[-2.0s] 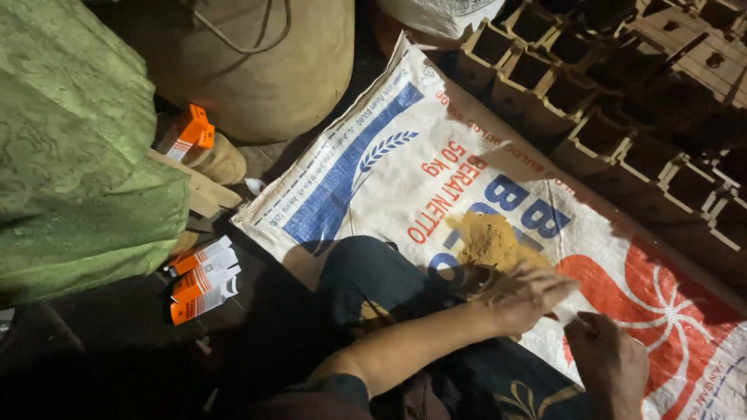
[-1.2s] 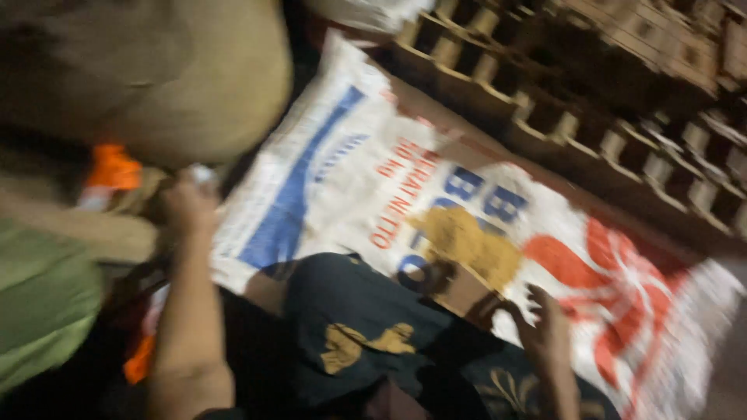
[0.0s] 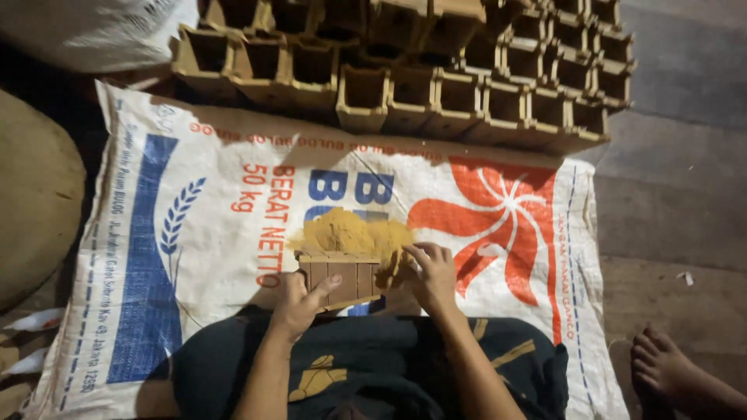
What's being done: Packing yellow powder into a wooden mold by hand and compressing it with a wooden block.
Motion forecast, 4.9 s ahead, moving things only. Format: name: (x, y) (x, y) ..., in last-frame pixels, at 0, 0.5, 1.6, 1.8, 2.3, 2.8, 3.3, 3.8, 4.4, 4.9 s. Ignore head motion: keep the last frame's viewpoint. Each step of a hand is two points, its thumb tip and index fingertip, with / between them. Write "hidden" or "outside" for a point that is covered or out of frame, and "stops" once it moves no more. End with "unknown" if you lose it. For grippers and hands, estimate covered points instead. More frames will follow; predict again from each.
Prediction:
grooved wooden box mold: (340, 280) (348, 274) (347, 283) (349, 283) (350, 285) (356, 285) (358, 283) (362, 283) (362, 281) (366, 286)
left hand: (330, 281)/(309, 302) (349, 284)/(314, 294) (341, 295)/(305, 301) (348, 294)/(323, 301) (344, 296)/(327, 297) (352, 302)/(335, 298) (356, 303)/(348, 297) (366, 299)/(340, 304) (363, 298)/(352, 299) (370, 306)/(352, 301)
right hand: (403, 266)/(402, 249) (398, 266)/(398, 262) (398, 261)/(394, 249) (399, 265)/(399, 262) (378, 283)/(382, 267) (395, 264)/(394, 261) (378, 272)/(383, 264) (373, 275)/(380, 254) (394, 266)/(395, 260) (378, 270)/(383, 259)

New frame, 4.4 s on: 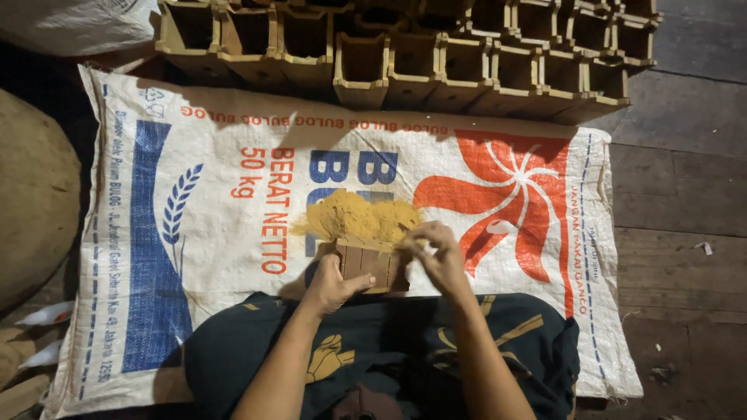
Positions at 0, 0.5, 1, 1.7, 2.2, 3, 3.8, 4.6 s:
left hand: (373, 280)/(361, 280) (380, 288)/(362, 282) (382, 286)/(360, 274) (391, 284)/(373, 280) (380, 289)/(364, 278) (381, 293)/(373, 268) (392, 290)/(390, 266) (371, 304)/(369, 270)
right hand: (404, 247)/(405, 241) (388, 251)/(392, 240) (420, 251)/(412, 242) (369, 273)/(373, 239) (364, 282)/(367, 247) (424, 237)/(416, 239) (357, 281)/(357, 242) (361, 280)/(362, 242)

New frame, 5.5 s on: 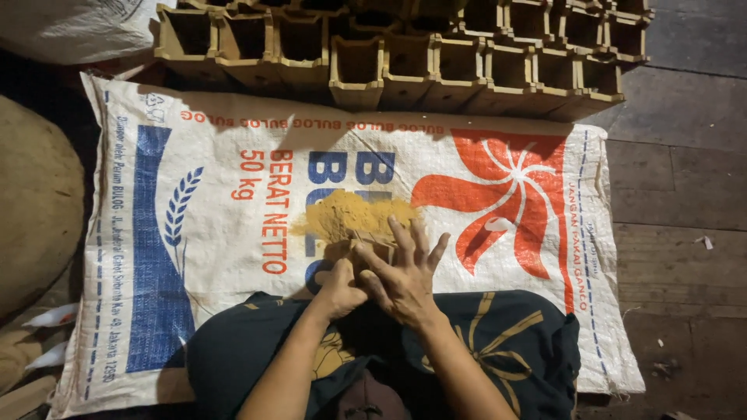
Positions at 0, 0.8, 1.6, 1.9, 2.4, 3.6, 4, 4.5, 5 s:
left hand: (376, 294)/(359, 280) (392, 289)/(367, 273) (395, 284)/(362, 277) (385, 289)/(358, 280) (378, 289)/(352, 276) (378, 287)/(350, 279) (389, 288)/(359, 280) (379, 288)/(354, 279) (381, 295)/(360, 283)
right hand: (361, 272)/(356, 245) (382, 267)/(393, 242) (415, 242)/(409, 232) (404, 253)/(402, 232) (364, 289)/(358, 256) (399, 256)/(403, 247) (389, 262)/(399, 239) (405, 256)/(406, 244) (394, 261)/(401, 254)

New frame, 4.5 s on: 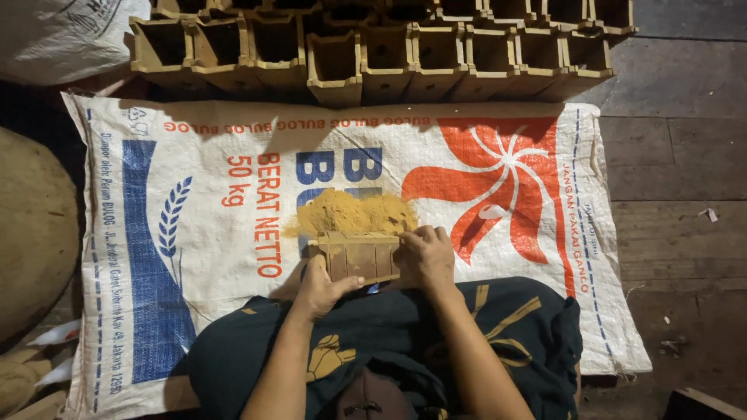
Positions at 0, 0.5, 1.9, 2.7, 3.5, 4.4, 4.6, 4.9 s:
grooved wooden box mold: (358, 258) (362, 263) (365, 259) (368, 260) (373, 262) stops
left hand: (374, 284)/(349, 276) (376, 291)/(356, 280) (372, 282)/(352, 277) (376, 284)/(352, 274) (372, 290)/(370, 273) (387, 288)/(359, 278) (380, 286)/(349, 280) (384, 286)/(353, 282)
right hand: (400, 251)/(399, 239) (387, 257)/(393, 249) (396, 251)/(402, 245) (422, 247)/(418, 243) (387, 258)/(396, 239) (413, 237)/(408, 224) (416, 249)/(412, 247) (406, 240)/(408, 238)

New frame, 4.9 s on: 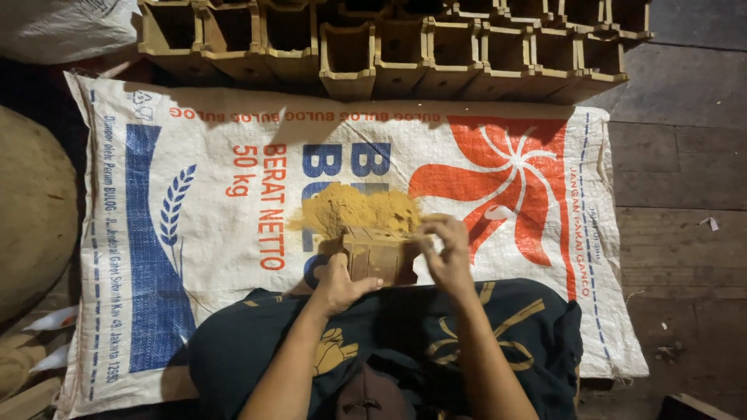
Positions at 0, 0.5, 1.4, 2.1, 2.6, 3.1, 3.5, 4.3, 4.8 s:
small white glue bottle: (500, 212) (500, 212) (500, 212) (500, 212) (500, 212) (500, 212) (496, 216) (377, 261) (366, 264)
left hand: (388, 281)/(357, 276) (393, 284)/(360, 275) (380, 283)/(358, 279) (380, 278)/(351, 275) (393, 280)/(359, 281) (400, 289)/(370, 280) (391, 282)/(358, 281) (377, 279)/(371, 272) (384, 278)/(380, 271)
right hand: (412, 236)/(415, 234) (375, 271)/(375, 251) (366, 278)/(358, 243) (427, 235)/(428, 233) (400, 247)/(402, 241) (394, 238)/(401, 234) (476, 214)/(517, 211) (384, 280)/(390, 251) (378, 273)/(382, 254)

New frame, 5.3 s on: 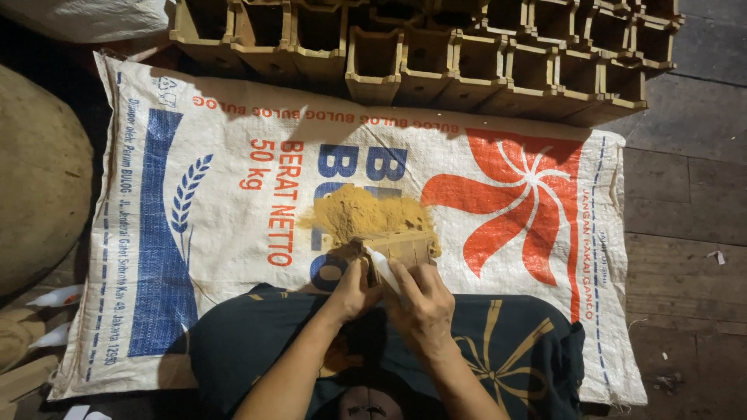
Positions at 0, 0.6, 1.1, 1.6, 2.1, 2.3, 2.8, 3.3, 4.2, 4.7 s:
small white glue bottle: (384, 270) (384, 270) (385, 269) (384, 269) (393, 269) (389, 270) (386, 270) (388, 270) (405, 267) (411, 266)
left hand: (389, 289)/(385, 260) (391, 291)/(389, 265) (388, 290)/(379, 264) (391, 287)/(388, 267) (390, 290)/(381, 262) (389, 290)/(381, 264) (388, 288)/(379, 264) (393, 287)/(390, 267) (395, 288)/(380, 280) (392, 286)/(384, 281)
right hand: (389, 283)/(393, 260) (389, 283)/(393, 260) (390, 284)/(392, 259) (390, 286)/(393, 261) (394, 286)/(401, 258) (391, 284)/(397, 261) (390, 284)/(394, 262) (390, 286)/(397, 261) (404, 281)/(413, 260) (414, 276)/(420, 258)

